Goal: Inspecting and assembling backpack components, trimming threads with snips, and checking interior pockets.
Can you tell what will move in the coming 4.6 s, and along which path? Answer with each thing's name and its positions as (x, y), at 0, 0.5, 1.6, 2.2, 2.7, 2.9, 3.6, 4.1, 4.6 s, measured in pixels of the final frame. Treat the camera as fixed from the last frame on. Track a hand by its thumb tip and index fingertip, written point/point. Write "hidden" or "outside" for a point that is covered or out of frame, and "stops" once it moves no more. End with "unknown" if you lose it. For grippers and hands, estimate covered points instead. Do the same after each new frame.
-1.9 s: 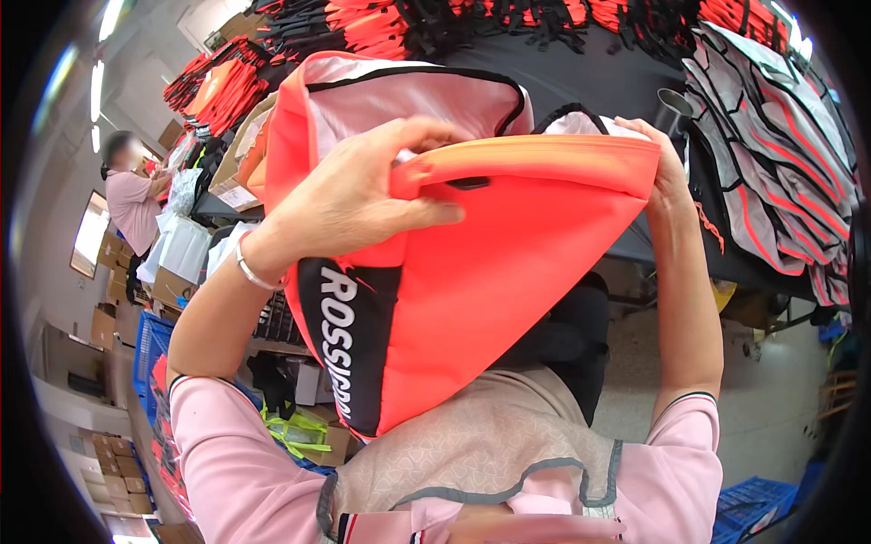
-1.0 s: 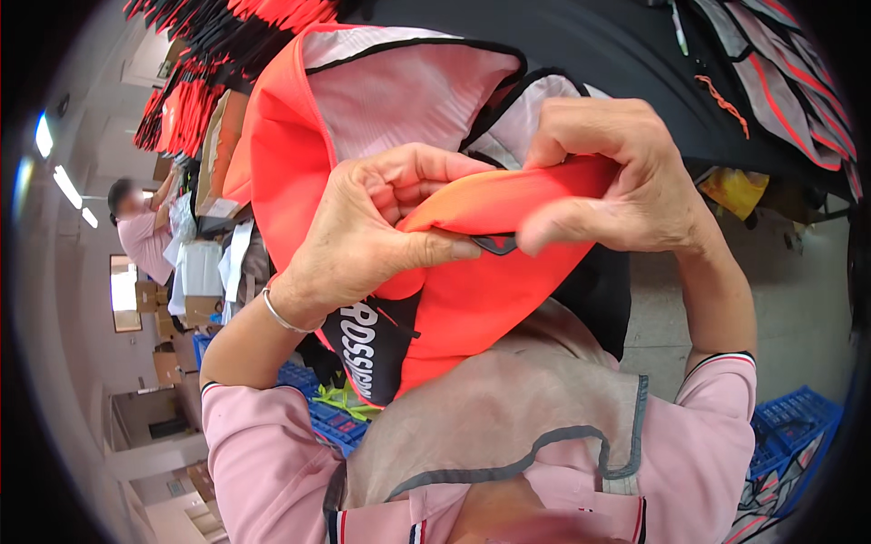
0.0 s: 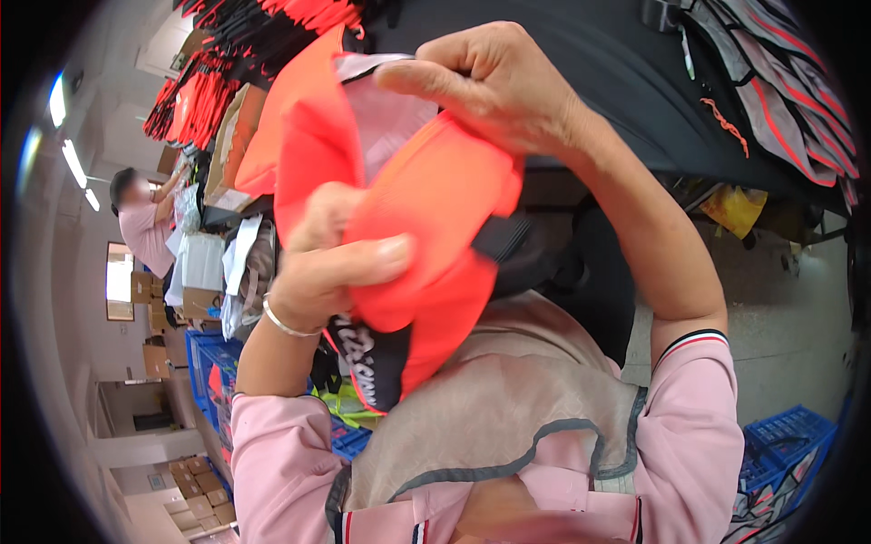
neon orange and black backpack: (408, 218) (200, 244) (279, 191) (339, 177) (292, 161) (284, 165) (320, 161) (342, 168) (328, 151)
left hand: (391, 247)/(379, 245) (89, 298)/(90, 281) (257, 126)/(268, 180) (324, 132)/(360, 121) (232, 121)/(284, 67) (231, 99)/(291, 53) (292, 209)/(312, 95) (348, 250)/(355, 216) (296, 135)/(340, 79)
right hand: (395, 82)/(458, 93) outside (312, 79)/(285, 172) (314, 38)/(377, 81) (313, 6)/(355, 46) (340, 109)/(334, 38) (320, 46)/(340, 89) (302, 79)/(340, 93) (367, 103)/(353, 61)

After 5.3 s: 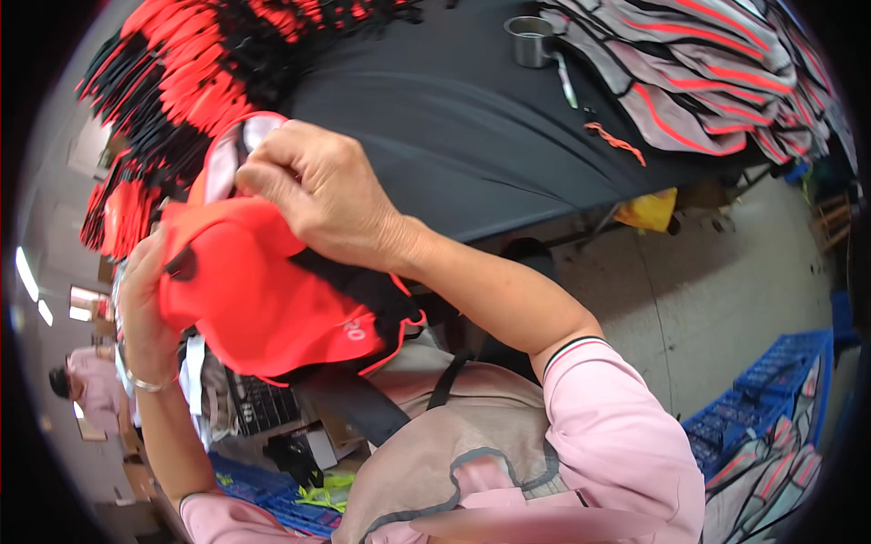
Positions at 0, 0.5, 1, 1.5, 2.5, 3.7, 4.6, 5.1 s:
neon orange and black backpack: (272, 279) (265, 276) (242, 294) (245, 293) (221, 298) (208, 308) (238, 281) (244, 291)
black thread snips with orange cord: (592, 122) (619, 139) (349, 163) (238, 203) (572, 146) stops
left hand: (155, 232)/(175, 219) (144, 229)/(160, 213) (174, 208)/(200, 207) (180, 214)/(209, 206) (199, 244)/(225, 248) (193, 188)/(170, 176) (168, 279)/(163, 277) (214, 328)/(197, 283)
right hand: (253, 172)/(266, 178) (596, 117)/(597, 119) (391, 169)/(387, 154) (273, 200)/(279, 175) (382, 117)/(384, 152) (237, 201)/(231, 164) (341, 63)/(358, 56) (206, 133)/(199, 124)

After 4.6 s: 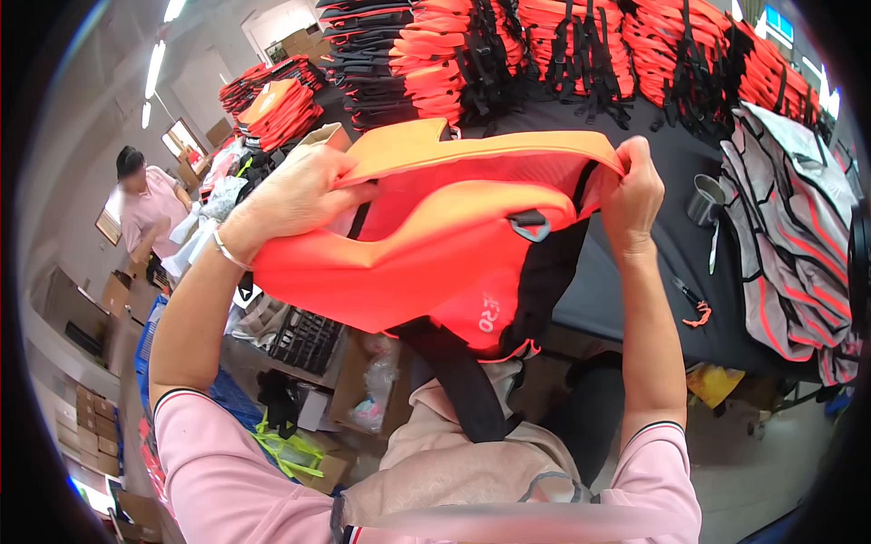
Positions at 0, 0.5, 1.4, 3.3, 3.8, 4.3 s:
neon orange and black backpack: (435, 245) (457, 259) (468, 234) (490, 206) (524, 195) (521, 198)
left hand: (363, 194)/(353, 187) (408, 266)/(399, 220) (388, 123)/(382, 116) (377, 56)/(382, 71) (486, 241)/(488, 232) (446, 273)/(479, 249)
right hand: (607, 151)/(623, 156) (510, 125)/(507, 112) (459, 111)/(462, 109) unknown

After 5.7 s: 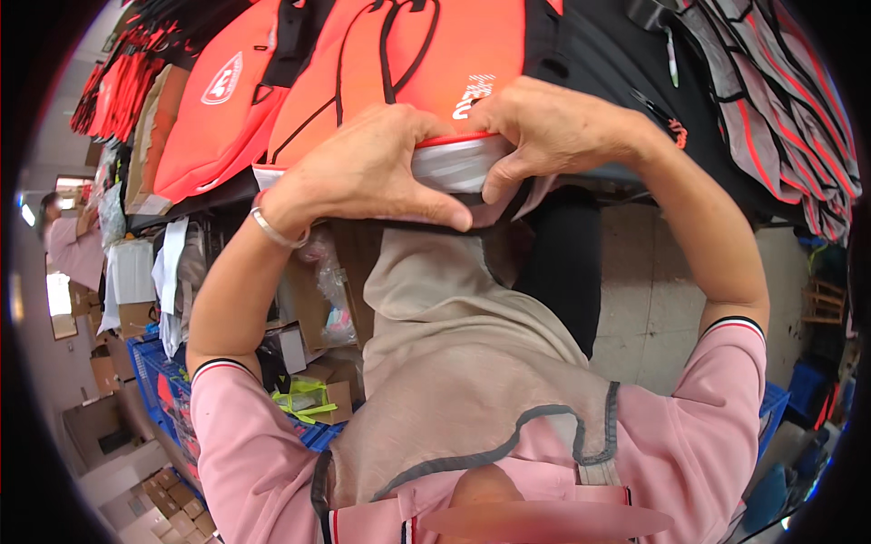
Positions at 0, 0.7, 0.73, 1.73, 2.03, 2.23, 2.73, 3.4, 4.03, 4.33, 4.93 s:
neon orange and black backpack: (415, 75) (345, 25) (346, 15) (424, 99) (456, 103) (450, 112) (451, 136) (375, 58) (386, 3) (406, 9) outside
left hand: (460, 206)/(453, 159) (283, 60)/(272, 48) (281, 62)/(271, 48) (390, 200)/(390, 183) (399, 204)/(395, 175) (398, 214)/(391, 185) (423, 266)/(420, 237) (373, 114)/(353, 111) (304, 28)/(282, 46) outside (467, 89)/(478, 21)
right hand: (498, 192)/(497, 160) (409, 2)/outside outside (545, 183)/(541, 139) (437, 197)/(437, 181) (424, 205)/(421, 191) (476, 248)/(473, 223) (550, 79)/(537, 76) (580, 39)/(562, 8) (526, 20)/(508, 7) unknown

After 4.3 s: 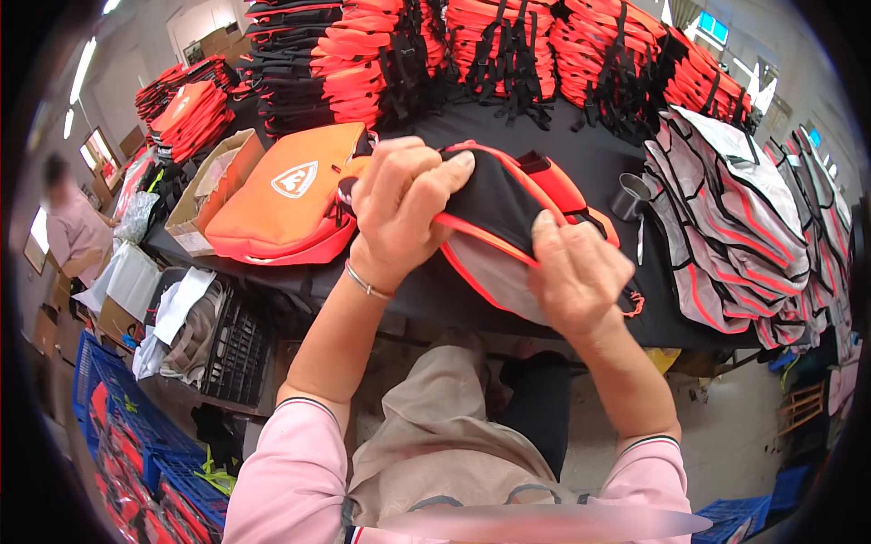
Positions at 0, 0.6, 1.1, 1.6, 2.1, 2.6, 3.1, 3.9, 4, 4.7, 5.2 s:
neon orange and black backpack: (504, 218) (504, 182) (536, 172) (509, 244) (509, 269) (514, 270) (511, 217) (498, 162) (476, 191) (476, 283) (487, 281)
left hand: (455, 185)/(465, 163) (512, 263)/(529, 230) (510, 194)/(553, 168) (477, 304)/(467, 299) (479, 343)/(475, 323) (493, 322)/(490, 316) (396, 206)/(409, 189) (444, 169)/(500, 103) (442, 188)/(488, 133) (493, 332)/(507, 285) (499, 379)/(512, 334)
right hand: (550, 232)/(545, 226) (562, 132)/(568, 103) (552, 226)/(574, 198) (530, 297)/(517, 278) (502, 273)/(486, 257) (498, 277)/(483, 261) (556, 272)/(538, 211) (544, 158)/(544, 120) (526, 179)/(523, 143) (533, 291)/(540, 321) (498, 271)/(510, 273)

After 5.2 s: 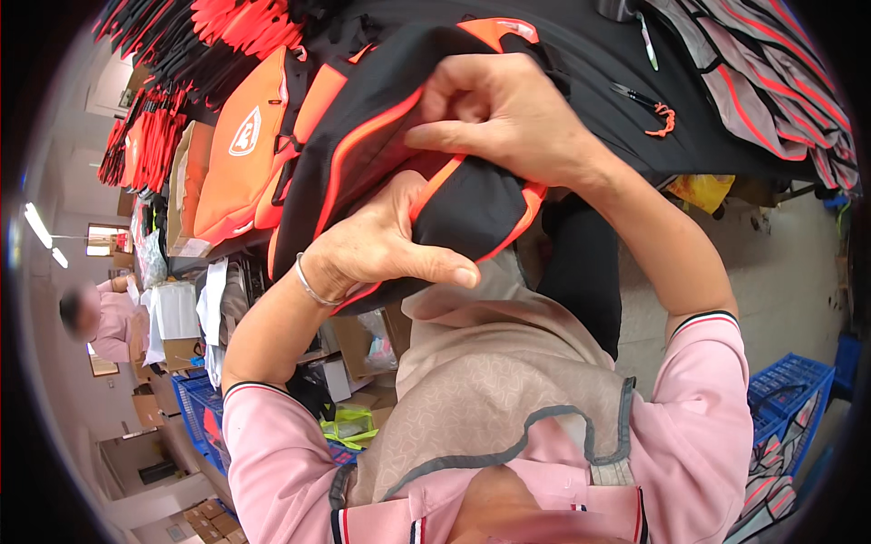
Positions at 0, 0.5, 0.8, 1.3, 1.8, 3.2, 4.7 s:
neon orange and black backpack: (408, 156) (416, 153) (421, 151) (482, 120) (500, 133) (475, 156) (486, 175)
left hand: (466, 282)/(482, 208) (452, 261)/(473, 190) (472, 253)/(485, 209) (380, 258)/(394, 220) (360, 109)/(320, 99) (406, 252)/(376, 202) (502, 83)/(479, 44)
right hand: (414, 138)/(443, 131) (421, 122)/(422, 133) (415, 122)/(415, 117) (631, 85)/(627, 76) (574, 231)/(603, 193) (450, 133)/(423, 131) (639, 97)/(640, 92)

